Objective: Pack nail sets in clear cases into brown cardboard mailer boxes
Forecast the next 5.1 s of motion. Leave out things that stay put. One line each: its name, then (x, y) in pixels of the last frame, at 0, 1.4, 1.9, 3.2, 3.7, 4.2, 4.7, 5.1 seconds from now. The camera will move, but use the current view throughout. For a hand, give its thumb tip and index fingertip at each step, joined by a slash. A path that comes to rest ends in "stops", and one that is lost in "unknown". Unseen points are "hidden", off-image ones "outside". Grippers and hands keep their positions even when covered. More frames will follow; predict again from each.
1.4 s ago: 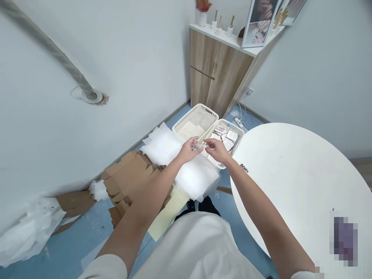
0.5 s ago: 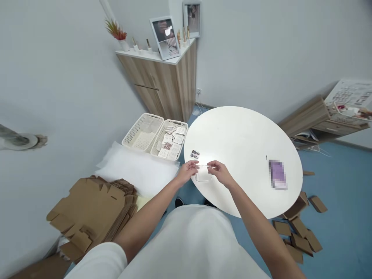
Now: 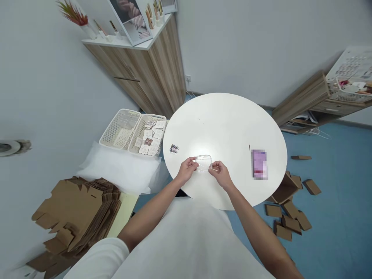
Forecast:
clear plastic hinged case: (204, 163) (212, 171) (215, 170) (212, 171) (213, 167) (214, 165) (213, 162) (213, 162)
left hand: (199, 164)/(198, 160) (211, 183)/(209, 160) (215, 181)/(212, 160) (207, 180)/(206, 171) (207, 177)/(206, 170) (208, 178)/(208, 167) (174, 168)/(174, 161) (172, 158)/(170, 148)
right hand: (210, 170)/(213, 166) (213, 182)/(215, 172) (216, 180)/(219, 171) (221, 158)/(218, 161) (216, 176)/(219, 170) (215, 177)/(221, 166) (189, 163)/(192, 153) (177, 156)/(180, 147)

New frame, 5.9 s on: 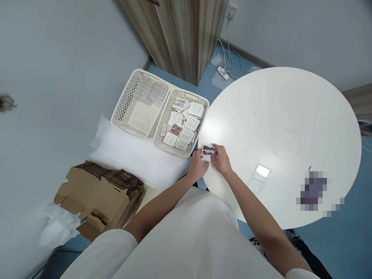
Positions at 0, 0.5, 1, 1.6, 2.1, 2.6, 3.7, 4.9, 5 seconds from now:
clear plastic hinged case: (259, 179) (259, 179) (259, 179) (259, 179) (259, 179) (259, 179) (251, 185) (262, 215) (261, 215)
white card of dark press-on nails: (208, 150) (220, 166) (247, 189) (258, 189) (255, 186) (250, 186) (250, 192) (264, 220) (263, 220)
left hand: (207, 162)/(203, 150) (218, 175)/(212, 163) (239, 196)/(236, 183) (249, 195)/(252, 185) (246, 192)/(248, 182) (243, 193)/(244, 181) (243, 190)/(241, 182) (253, 211)/(253, 204) (253, 212)/(254, 204)
right hand: (214, 157)/(212, 145) (225, 172)/(225, 157) (249, 195)/(253, 180) (256, 195)/(262, 182) (254, 193)/(258, 180) (252, 194)/(255, 181) (256, 202)/(257, 191) (276, 227)/(274, 213) (276, 228)/(274, 213)

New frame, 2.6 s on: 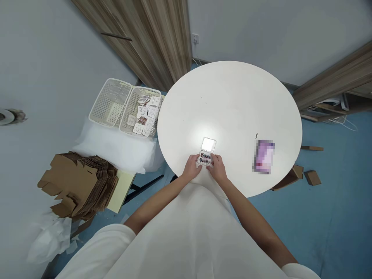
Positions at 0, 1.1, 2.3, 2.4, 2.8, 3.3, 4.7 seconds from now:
clear plastic hinged case: (207, 151) (200, 153) (195, 169) (194, 169) (195, 168) (196, 169) (184, 158)
white card of dark press-on nails: (205, 158) (198, 159) (195, 170) (194, 169) hidden hidden (184, 157)
left hand: (200, 167)/(201, 156) (192, 159)/(194, 155) (187, 166)/(193, 163) (187, 166)/(193, 163) (185, 163)/(191, 162) (186, 169)/(189, 167) (178, 164)/(178, 154)
right hand: (209, 167)/(210, 154) (203, 168)/(207, 160) (202, 173)/(204, 164) (202, 174)/(204, 164) (202, 174)/(206, 167) (199, 177)/(207, 166) (189, 162)/(195, 155)

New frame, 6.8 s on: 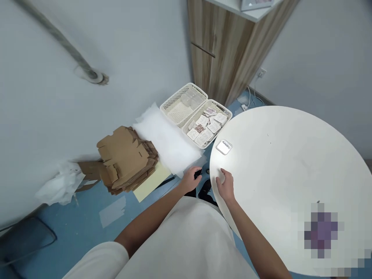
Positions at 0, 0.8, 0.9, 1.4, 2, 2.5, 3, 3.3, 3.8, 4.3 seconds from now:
white foam wrapping sheet: (167, 143) (167, 143) (167, 143) (166, 138) (167, 138) (166, 138) (166, 137) (170, 135) (211, 143) (250, 177)
left hand: (201, 176)/(203, 169) (175, 161)/(174, 152) (175, 162)/(173, 153) (175, 161)/(173, 150) (171, 158)/(171, 153) (173, 159)/(172, 152) (172, 156)/(171, 150) (168, 147)/(167, 145) (189, 155)/(191, 152) (228, 178)/(233, 172)
right hand: (218, 178)/(220, 169) (180, 159)/(181, 149) (179, 158)/(180, 146) (175, 159)/(173, 152) (179, 152)/(182, 145) (179, 144)/(177, 139) (172, 136)/(165, 131) (174, 133)/(170, 123) (219, 157)/(224, 146) (266, 205)/(272, 191)

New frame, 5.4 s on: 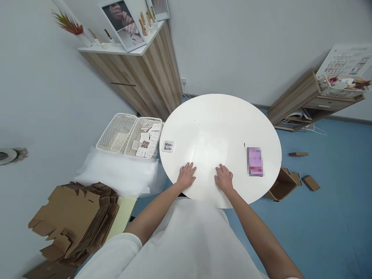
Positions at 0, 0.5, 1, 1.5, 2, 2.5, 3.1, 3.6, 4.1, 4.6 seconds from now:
clear plastic hinged case: (168, 146) (168, 146) (168, 147) (175, 150) (202, 169) (206, 176) stops
white card of dark press-on nails: (168, 146) (168, 146) (179, 154) (190, 162) (202, 171) (206, 177) (206, 175) (206, 175) (206, 175) hidden
left hand: (194, 177)/(197, 169) (180, 165)/(177, 156) (167, 158)/(163, 148) (171, 160)/(169, 150) (194, 181)/(197, 170) (199, 187)/(201, 175) (198, 193)/(198, 184) (195, 179)/(196, 181) (195, 176)/(198, 173) (202, 184)/(205, 179)
right hand: (218, 176)/(215, 169) (202, 166)/(201, 160) (170, 157)/(173, 148) (176, 160)/(179, 151) (208, 179)/(207, 171) (213, 185)/(211, 178) (211, 189)/(209, 190) (215, 185)/(214, 186) (216, 180)/(213, 177) (210, 184)/(209, 180)

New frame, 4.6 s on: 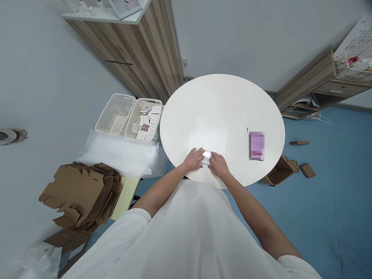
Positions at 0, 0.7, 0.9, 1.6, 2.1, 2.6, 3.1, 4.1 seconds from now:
white foam wrapping sheet: (209, 145) (207, 148) (208, 146) (206, 151) (207, 152) (205, 151) (205, 153) (210, 151)
left hand: (202, 167)/(205, 162) (203, 166)/(202, 164) (204, 158)/(202, 157) (197, 157)/(197, 157) (193, 157)/(198, 153) (199, 168)/(203, 158) (201, 160)/(202, 157) (199, 153)/(200, 146)
right hand: (210, 166)/(209, 163) (211, 167)/(212, 167) (212, 159)/(213, 160) (214, 156)/(213, 156) (223, 158)/(219, 154) (210, 168)/(207, 162) (210, 160)/(209, 158) (221, 157)/(227, 151)

